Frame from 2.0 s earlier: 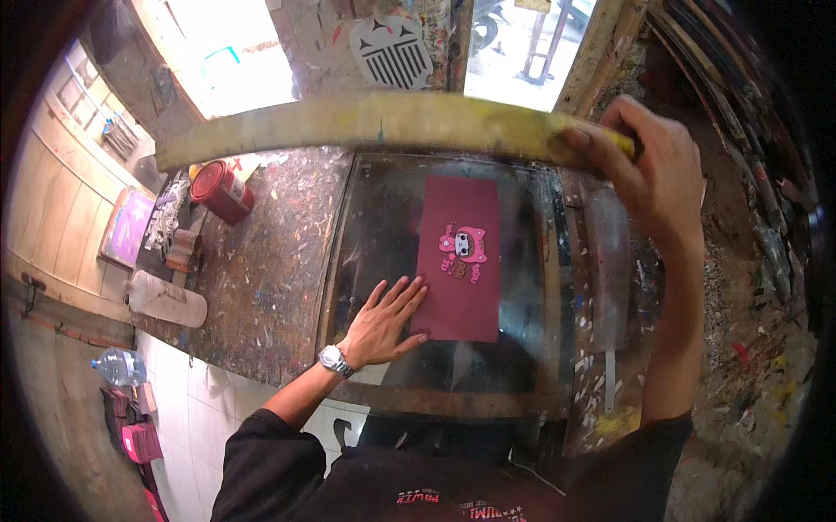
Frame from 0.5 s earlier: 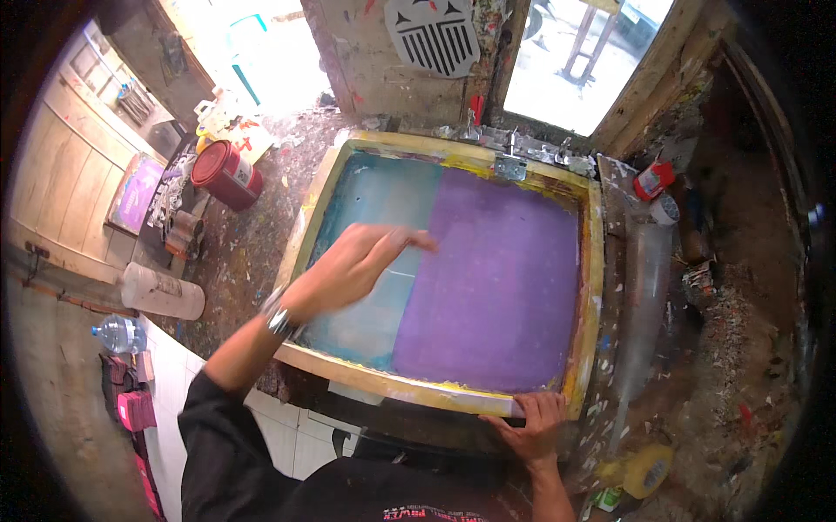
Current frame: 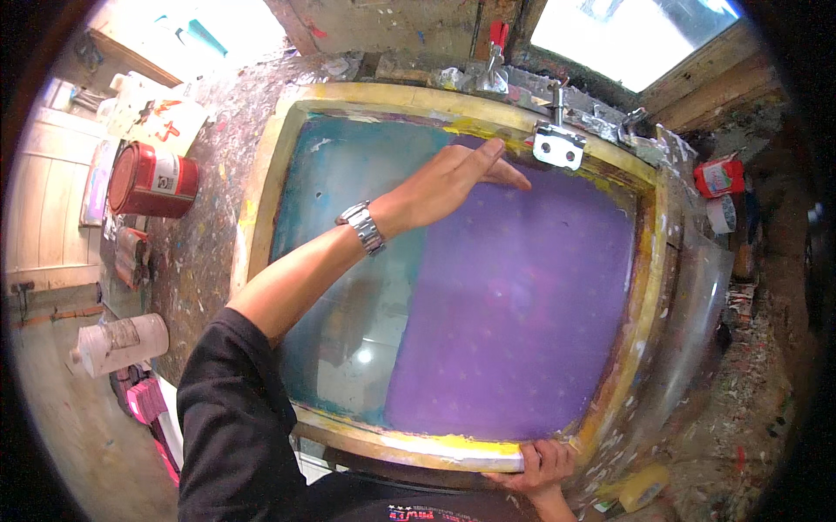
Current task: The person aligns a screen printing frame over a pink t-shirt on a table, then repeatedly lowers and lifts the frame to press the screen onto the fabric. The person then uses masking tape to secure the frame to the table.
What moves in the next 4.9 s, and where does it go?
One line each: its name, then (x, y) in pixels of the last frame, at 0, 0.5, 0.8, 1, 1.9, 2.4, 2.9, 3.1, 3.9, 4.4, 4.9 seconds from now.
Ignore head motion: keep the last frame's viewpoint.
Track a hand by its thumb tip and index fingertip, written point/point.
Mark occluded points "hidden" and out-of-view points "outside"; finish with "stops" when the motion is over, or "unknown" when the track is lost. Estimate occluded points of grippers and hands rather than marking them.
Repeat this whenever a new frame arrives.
wooden screen printing frame: (451, 274) (451, 279) (455, 277) (458, 283) (458, 294) (442, 304) (443, 307) (434, 300) (468, 338) (472, 341) outside
left hand: (497, 140)/(517, 187) (638, 191)/(625, 218) (630, 190)/(612, 224) (623, 194)/(610, 209) (617, 130)/(607, 162) (570, 184)/(584, 180) (603, 144)/(570, 174) (584, 154)/(561, 178) (537, 412)/(536, 413) (473, 477)/(482, 451) (498, 445)/(503, 408)
right hand: (480, 474)/(524, 449) (470, 480)/(515, 456) (469, 484)/(509, 457) (474, 486)/(510, 456) (500, 479)/(505, 460) (489, 488)/(510, 471) (502, 482)/(502, 471) (495, 482)/(503, 470) (474, 456)/(518, 430) (482, 458)/(524, 435) unknown

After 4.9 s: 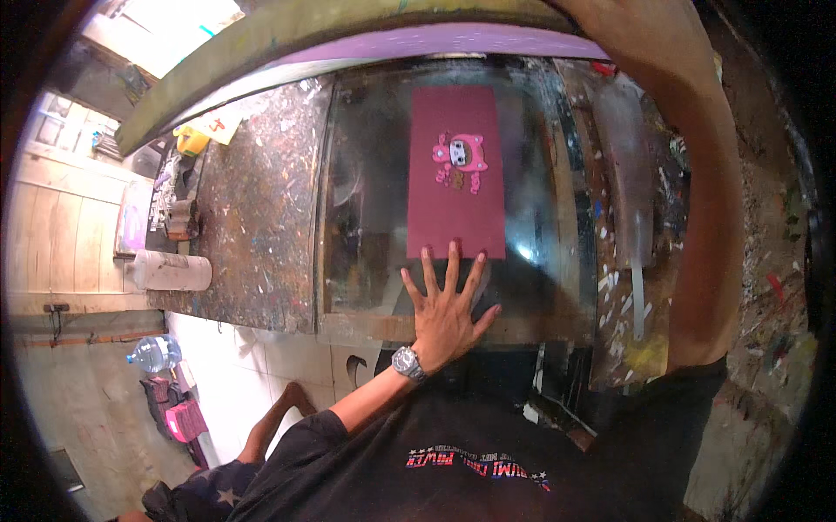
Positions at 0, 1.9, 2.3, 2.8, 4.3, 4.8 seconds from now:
wooden screen printing frame: (379, 33) (419, 188) (424, 194) (423, 188) (425, 192) (428, 197)
left hand: (496, 307)/(480, 253) (406, 216)/(451, 242) (467, 209)/(493, 255) (493, 171)/(509, 219) (405, 153)/(444, 194) (431, 81)/(466, 113)
right hand: outside/(584, 4) (479, 309)/(508, 285) (474, 313)/(509, 288) (472, 314)/(507, 286) (476, 320)/(512, 291) (477, 324)/(515, 297)

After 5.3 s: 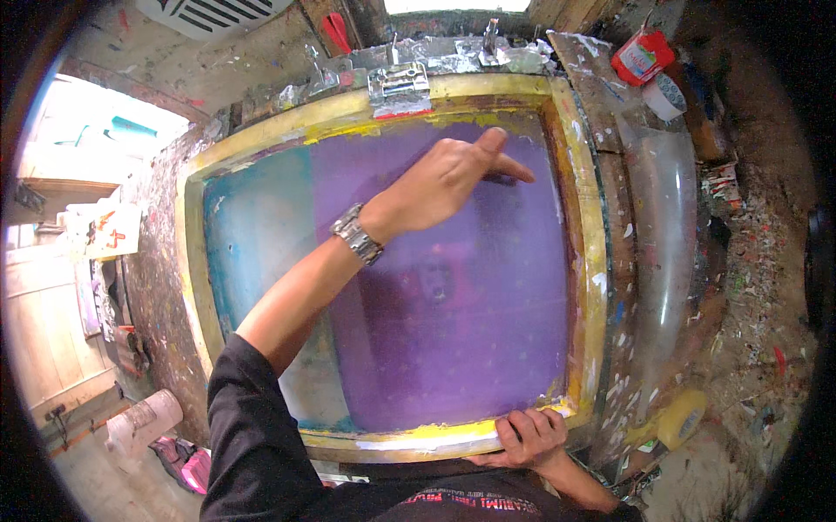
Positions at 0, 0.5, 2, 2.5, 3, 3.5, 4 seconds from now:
wooden screen printing frame: (385, 274) (381, 264) (382, 239) stops
roll of clear yellowish tape: (681, 418) (681, 418) (452, 488) (450, 483) (452, 480) (460, 477) (462, 471)
left hand: (491, 130)/(519, 177) (502, 172)/(511, 187) outside/(423, 472) outside/(419, 516) outside/(420, 492) outside/(422, 512) outside/(440, 520)
right hand: (466, 454)/(505, 427) (501, 463)/(532, 427) (459, 514)/(473, 490) (444, 520)/(464, 491) outside/(459, 483) outside/(458, 484) (462, 521)/(473, 482)

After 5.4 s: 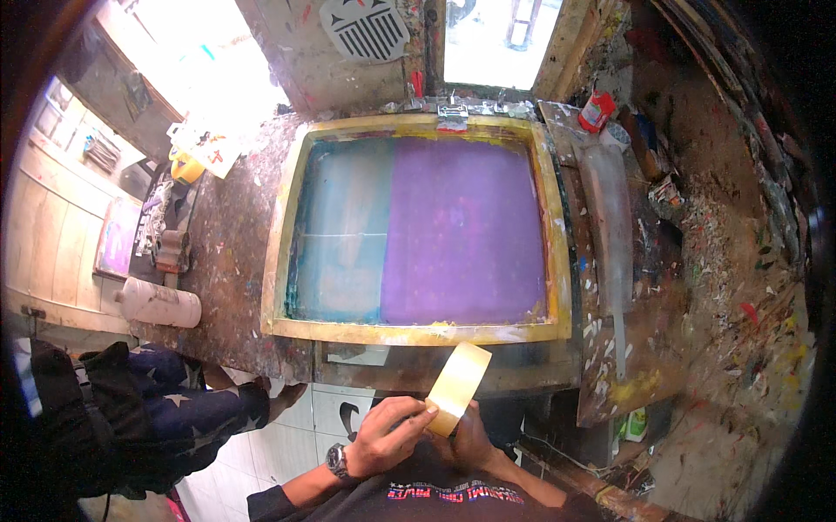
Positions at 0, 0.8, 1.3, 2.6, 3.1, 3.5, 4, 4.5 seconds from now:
roll of clear yellowish tape: (457, 389) (458, 464) (671, 441) (522, 388) stops
strip of clear tape: hidden (387, 383) (255, 427) (441, 349) (227, 396) (259, 352) (262, 356) (515, 257)
left hand: (423, 427)/(435, 408) (337, 347)/(337, 343) (108, 258)/(109, 245) (249, 170)/(260, 151) (190, 209)/(196, 186) (188, 209)/(193, 188) (199, 210)/(205, 191) (392, 124)/(399, 119)
right hand: (424, 433)/(431, 404) (461, 471)/(453, 446) (624, 492)/(662, 465) (615, 448)/(645, 426) (650, 520)/(680, 520) (751, 306)/(751, 297) (745, 242)/(739, 232) (596, 358)/(609, 355)

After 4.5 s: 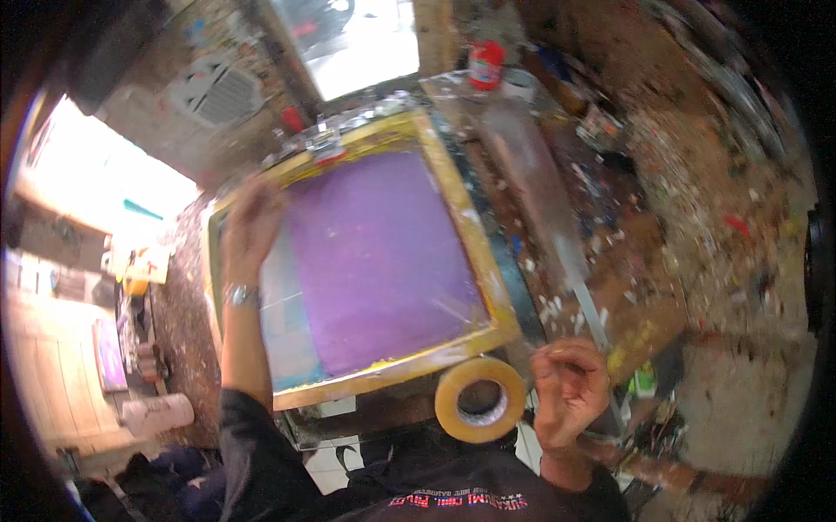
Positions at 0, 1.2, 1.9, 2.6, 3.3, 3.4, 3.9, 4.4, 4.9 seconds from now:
roll of clear yellowish tape: (481, 401) (481, 401) (481, 401) (481, 401) (477, 398) (478, 396) (464, 433) (632, 430) (669, 490)
strip of clear tape: (411, 281) (438, 251) (439, 244) (434, 238) (422, 235) stops
strip of clear tape: hidden hidden hidden hidden hidden hidden hidden (292, 513) outside
left hand: (256, 188)/(261, 179) (382, 155)/(372, 135) (433, 249)/(423, 231) (456, 331)/(453, 261) (472, 345)/(472, 309) (476, 367)/(476, 322) (418, 434)/(425, 423) (105, 435)/(103, 424) (116, 431)/(112, 422)
right hand: (532, 370)/(549, 361) (455, 353)/(479, 327) (456, 346)/(477, 320) (471, 336)/(482, 313) (474, 407)/(475, 394) (469, 414)/(472, 399) (475, 450)/(478, 425) (584, 495)/(606, 441) (564, 509)/outside

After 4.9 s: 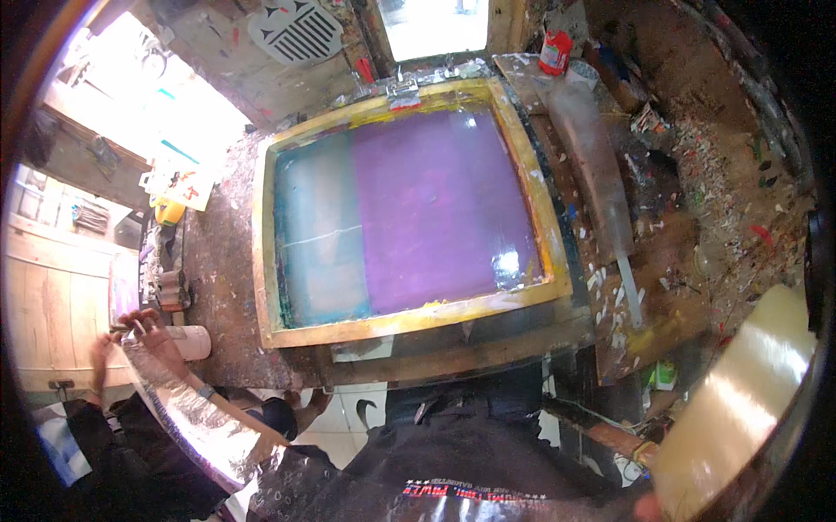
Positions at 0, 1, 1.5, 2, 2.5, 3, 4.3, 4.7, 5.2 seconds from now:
roll of clear yellowish tape: (738, 405) (572, 345) (572, 345) (572, 345) (572, 345) (572, 345) (572, 345) (539, 376) (642, 389)
strip of clear tape: (313, 483) (359, 281) (378, 220) (380, 222) (380, 221) (380, 231) (391, 222) (371, 221) (371, 221)
left hand: (121, 350)/(119, 338) (216, 184)/(219, 175) (359, 125)/(353, 120) (361, 127)/(358, 123) (367, 129)/(354, 118) (396, 286)/(373, 236) (436, 197)/(421, 149) (514, 365)/(517, 354) (72, 345)/(74, 336)
right hand: (636, 445)/(654, 464) (475, 343)/(479, 331) (395, 348)/(405, 324) (393, 341)/(395, 336) (391, 343)/(393, 337) (387, 338)/(388, 329) (522, 391)/(549, 361) (532, 408)/(546, 374) (604, 450)/(638, 414)

